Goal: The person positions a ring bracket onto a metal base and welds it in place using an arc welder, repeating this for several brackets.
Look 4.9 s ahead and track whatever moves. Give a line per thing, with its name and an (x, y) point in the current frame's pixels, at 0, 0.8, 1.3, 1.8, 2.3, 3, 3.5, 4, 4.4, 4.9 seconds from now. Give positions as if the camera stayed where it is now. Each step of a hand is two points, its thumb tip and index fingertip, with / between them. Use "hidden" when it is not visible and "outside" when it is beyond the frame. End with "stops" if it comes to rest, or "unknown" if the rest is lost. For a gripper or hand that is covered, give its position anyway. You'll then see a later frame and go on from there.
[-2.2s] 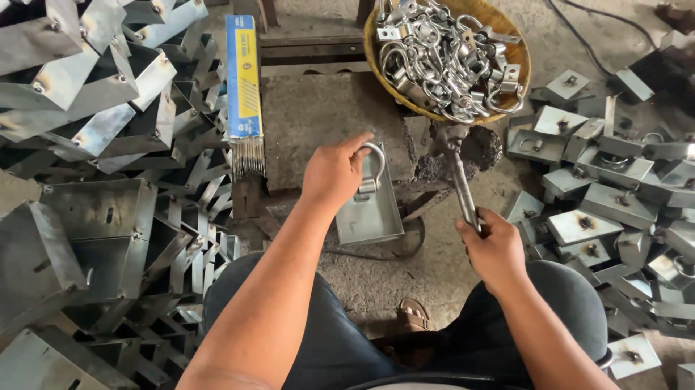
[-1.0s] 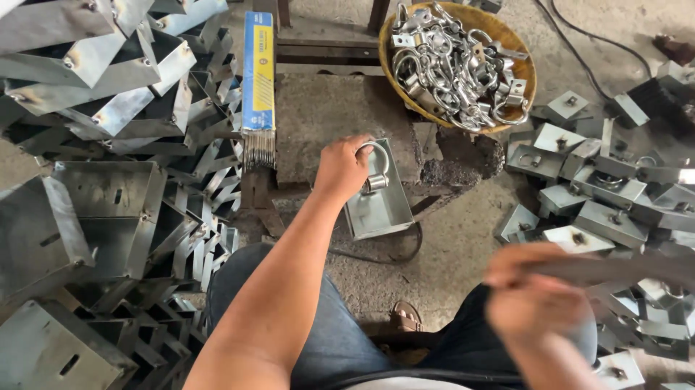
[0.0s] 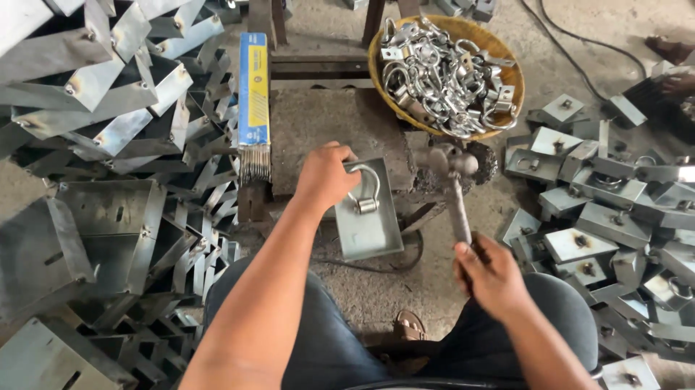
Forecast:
rectangular metal base box: (367, 214) (370, 170) (358, 168) (354, 171) (361, 171) (363, 159) (374, 152) (388, 150) stops
steel ring bracket: (366, 191) (349, 167) (339, 152) (340, 153) (345, 155) (348, 151) (357, 148) (365, 147) (371, 146) (381, 145)
black welding electrode holder with cable: hidden hidden hidden (573, 290) (637, 167) (413, 196) (399, 186) stops
left hand: (357, 172)/(354, 163) (344, 174)/(343, 154) (340, 153)/(341, 148) (336, 144)/(329, 139) (329, 140)/(330, 141) (336, 149)/(334, 143) (341, 147)/(337, 142) (341, 142)/(330, 132) (336, 135)/(315, 121) (331, 139)/(332, 146)
right hand: (459, 247)/(459, 260) (472, 223)/(479, 201) (561, 337)/(558, 346) (569, 283)/(554, 282) (685, 164)/(653, 154) (394, 215)/(420, 186) (384, 209)/(410, 179) (387, 207)/(403, 181) (392, 202)/(413, 174) (385, 205)/(409, 178)

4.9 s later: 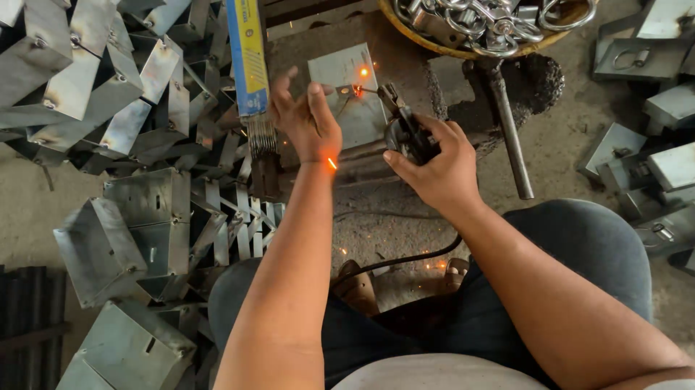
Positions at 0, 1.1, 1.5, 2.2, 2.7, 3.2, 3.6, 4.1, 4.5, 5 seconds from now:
black welding electrode holder with cable: (406, 128) (407, 122) (408, 120) (404, 125) (402, 126) (395, 135) (402, 124) (394, 135) (394, 136) (398, 140)
left hand: (316, 90)/(329, 94) (315, 74)/(290, 58) (314, 87)/(329, 87) (318, 80)/(299, 68) (311, 91)/(322, 91) (311, 96)/(327, 96) (313, 96)/(327, 99) (312, 98)/(326, 102) (313, 98)/(328, 99) (314, 97)/(300, 88)
right hand: (389, 156)/(417, 116) (387, 152)/(407, 113) (390, 149)/(417, 109) (386, 150)/(406, 106) (383, 155)/(409, 114) (378, 163)/(400, 124) (384, 154)/(416, 113) (379, 164)/(404, 123) (379, 162)/(399, 125) (379, 160)/(390, 120)

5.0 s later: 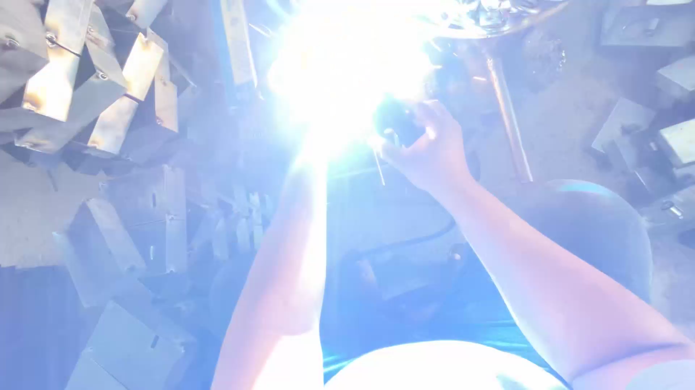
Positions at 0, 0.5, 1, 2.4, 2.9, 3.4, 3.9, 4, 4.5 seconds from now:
rectangular metal base box: (336, 88) (336, 88) (336, 88) (336, 93) (350, 97) stops
black welding electrode holder with cable: (396, 119) (426, 91) (430, 86) (399, 105) (390, 109) (396, 112) (404, 114) stops
left hand: (306, 76)/(292, 67) (299, 79)/(314, 76) (390, 137)/(304, 119) (306, 140)/(266, 63) (332, 210)/(323, 183) (384, 227)/(382, 210) (376, 230)/(374, 210) stops
right hand: (377, 142)/(388, 98) (424, 98)/(426, 88) (425, 97)/(429, 89) (385, 138)/(405, 93) (379, 143)/(399, 95) (410, 120)/(429, 84) (391, 147)/(402, 104) (391, 146)/(407, 100) (391, 148)/(406, 108)

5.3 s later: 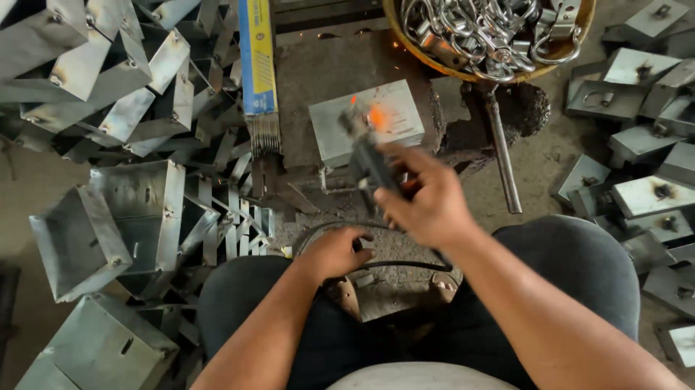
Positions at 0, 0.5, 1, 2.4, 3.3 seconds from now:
rectangular metal base box: (365, 122) (365, 122) (365, 122) (365, 122) (345, 105)
steel ring bracket: (358, 115) (358, 115) (358, 115) (358, 115) (356, 98)
black welding electrode holder with cable: (371, 165) (365, 173) (370, 163) (430, 118) (665, 258)
left hand: (371, 256)/(369, 239) (373, 262)/(370, 242) (369, 262)/(371, 238) (356, 277)/(350, 266) (318, 141)/(297, 75)
right hand: (383, 196)/(383, 147) (366, 191)/(369, 152) (367, 181)/(373, 144) (433, 137)/(446, 87) outside/(665, 247)

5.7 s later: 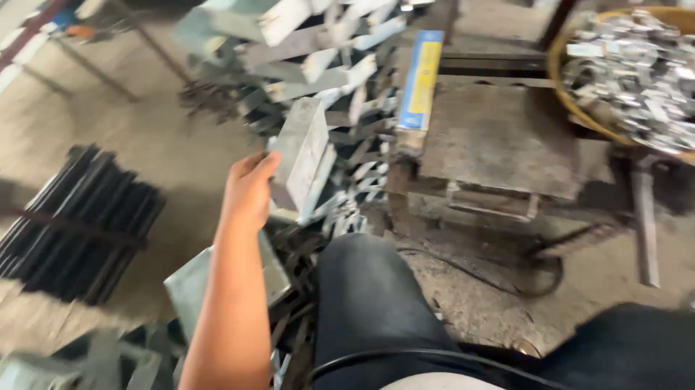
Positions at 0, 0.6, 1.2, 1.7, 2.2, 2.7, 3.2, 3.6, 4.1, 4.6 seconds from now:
rectangular metal base box: (302, 154) (533, 182) (514, 189) stops
steel ring bracket: hidden hidden hidden hidden (617, 197) (548, 212) (474, 191) (526, 250) (557, 256) (591, 277)
left hand: (273, 158)/(278, 163) (539, 215)/(525, 215) outside outside/(677, 106) (603, 172)/(596, 183) (532, 185)/(533, 191) (464, 117)/(475, 154) (535, 190)/(532, 217) (551, 223)/(540, 245) (571, 270)/(578, 258)
right hand: outside (606, 220)/(601, 231) (558, 220)/(557, 222) (592, 224)/(587, 225) (679, 215)/(615, 220) (595, 231)/(573, 231) (635, 283)/(637, 224) (526, 284)/(530, 255) (550, 287)/(548, 254) (589, 304)/(562, 273)

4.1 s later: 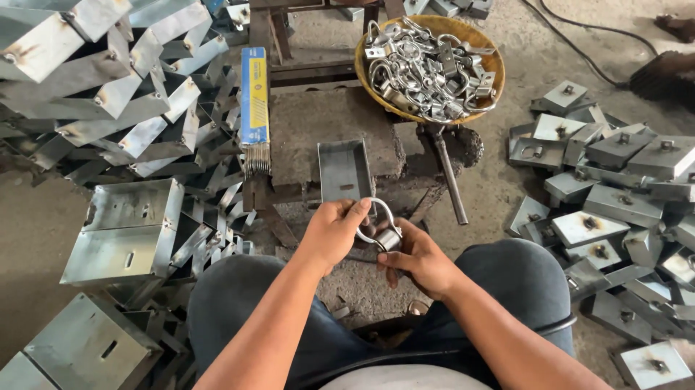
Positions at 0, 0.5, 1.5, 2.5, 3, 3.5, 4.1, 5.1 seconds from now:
metal-handled hammer: (448, 173) (448, 173) (420, 164) (301, 152) (301, 146) (296, 148) (294, 159) (299, 145)
steel ring bracket: (380, 229) (404, 239) (269, 158) (270, 160) (270, 161) (267, 162) (269, 162) (262, 164)
left hand: (366, 202)/(367, 223) (385, 239)/(388, 226) (265, 169)/(261, 179) (269, 169)/(266, 180) (267, 170)/(265, 183) (267, 172)/(265, 183) (264, 173)/(263, 183) (259, 173)/(262, 179)
right hand: (380, 258)/(377, 229) (409, 262)/(390, 241) (434, 209)/(440, 179) (321, 181)/(320, 156) (324, 179)/(323, 156) (319, 176)/(318, 153) (316, 172)/(313, 144) (322, 192)/(325, 163)

